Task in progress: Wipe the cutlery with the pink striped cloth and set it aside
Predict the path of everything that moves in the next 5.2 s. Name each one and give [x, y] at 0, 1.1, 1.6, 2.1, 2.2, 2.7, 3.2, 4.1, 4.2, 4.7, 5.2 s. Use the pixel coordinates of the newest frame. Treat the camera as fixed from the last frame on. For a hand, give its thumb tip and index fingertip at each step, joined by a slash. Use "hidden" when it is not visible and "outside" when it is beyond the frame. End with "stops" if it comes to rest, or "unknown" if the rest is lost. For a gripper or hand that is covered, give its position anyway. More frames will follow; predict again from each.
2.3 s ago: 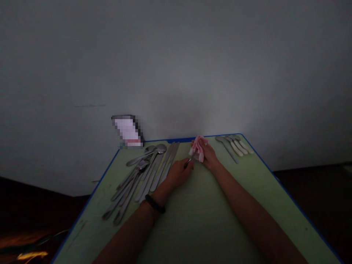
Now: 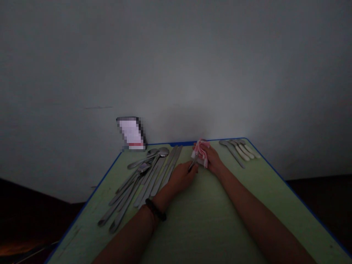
left hand: [197, 166]/[197, 172] [193, 163]/[195, 158] [193, 163]/[195, 157] [194, 163]/[195, 158] [193, 163]/[195, 158] [193, 163]/[194, 158] [193, 163]/[195, 158] [194, 163]/[195, 158] [194, 163]/[195, 159] [195, 164]/[196, 159] [193, 162]/[195, 156]

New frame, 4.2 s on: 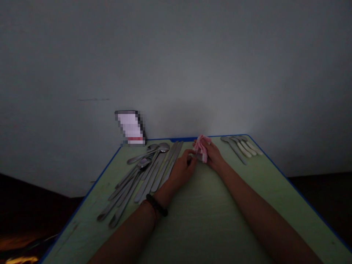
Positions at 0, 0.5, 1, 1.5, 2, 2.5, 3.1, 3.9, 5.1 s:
left hand: [196, 159]/[197, 155] [196, 160]/[197, 155] [195, 158]/[196, 152] [198, 167]/[203, 168] [202, 162]/[191, 174] [201, 162]/[191, 173] [203, 165]/[194, 175] [198, 159]/[200, 162] [201, 163]/[201, 167]
right hand: [201, 140]/[199, 140] [201, 140]/[200, 140] [203, 140]/[201, 139] [208, 138]/[206, 138] [207, 138]/[203, 138] [200, 141]/[196, 143] [202, 140]/[200, 140] [209, 137]/[204, 139] [205, 138]/[200, 140]

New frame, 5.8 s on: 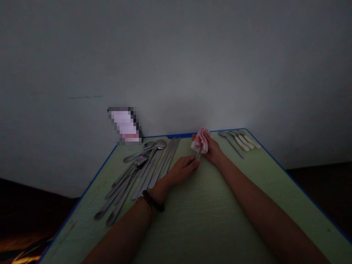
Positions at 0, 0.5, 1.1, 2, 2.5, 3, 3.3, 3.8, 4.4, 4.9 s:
pink striped cloth: [200, 141] [200, 141] [207, 139] [204, 140] [202, 141] [201, 142] [207, 139] [204, 141] stops
long metal spoon: [199, 152] [198, 150] [201, 150] [199, 149] [199, 148] [194, 145] [201, 151] [196, 149] [196, 150] [194, 148]
left hand: [200, 160]/[195, 171] [196, 156]/[194, 167] [196, 158]/[192, 170] [195, 154]/[193, 167] [195, 154]/[193, 167] [191, 150]/[191, 163] [196, 158]/[192, 170] [193, 154]/[191, 167] [194, 157]/[187, 168] [192, 152]/[191, 165]
right hand: [204, 131]/[198, 133] [204, 131]/[197, 134] [214, 129]/[208, 131] [208, 130]/[203, 131] [207, 130]/[201, 132] [203, 132]/[198, 134] [213, 130]/[207, 131] [205, 132]/[201, 134] [210, 131]/[205, 133] [206, 131]/[203, 133]

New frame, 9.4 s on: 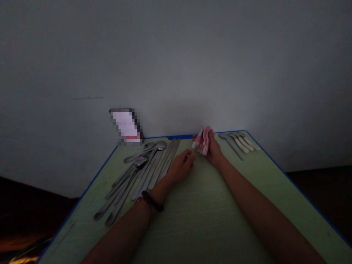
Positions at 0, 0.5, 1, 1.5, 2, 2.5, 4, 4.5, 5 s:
pink striped cloth: [202, 141] [202, 143] [205, 141] [200, 144] [198, 148] [199, 147] [198, 149] [197, 150] [200, 147]
long metal spoon: [194, 149] [195, 151] [202, 153] [197, 148] [195, 146] [196, 147] [194, 145] [194, 146] [197, 149]
left hand: [196, 155]/[194, 163] [195, 157]/[196, 150] [199, 162]/[203, 164] [197, 156]/[196, 165] [196, 154]/[195, 162] [197, 156]/[195, 165] [196, 154]/[196, 162] [195, 153]/[194, 165] [199, 159]/[194, 169]
right hand: [208, 130]/[199, 134] [205, 133]/[200, 136] [209, 131]/[202, 135] [204, 133]/[198, 136] [196, 141]/[191, 145] [197, 138]/[192, 142] [193, 146]/[192, 145] [194, 147]/[192, 147] [201, 136]/[195, 139]

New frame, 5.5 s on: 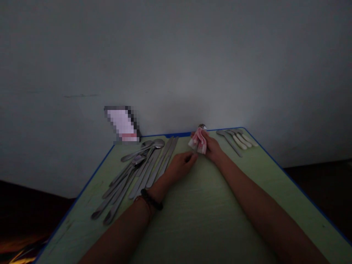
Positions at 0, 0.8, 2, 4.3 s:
left hand: [198, 156]/[192, 166] [195, 155]/[197, 161] [196, 154]/[196, 162] [196, 155]/[198, 157]
right hand: [201, 131]/[196, 133] [207, 128]/[204, 129] [200, 135]/[195, 134] [204, 129]/[198, 132]

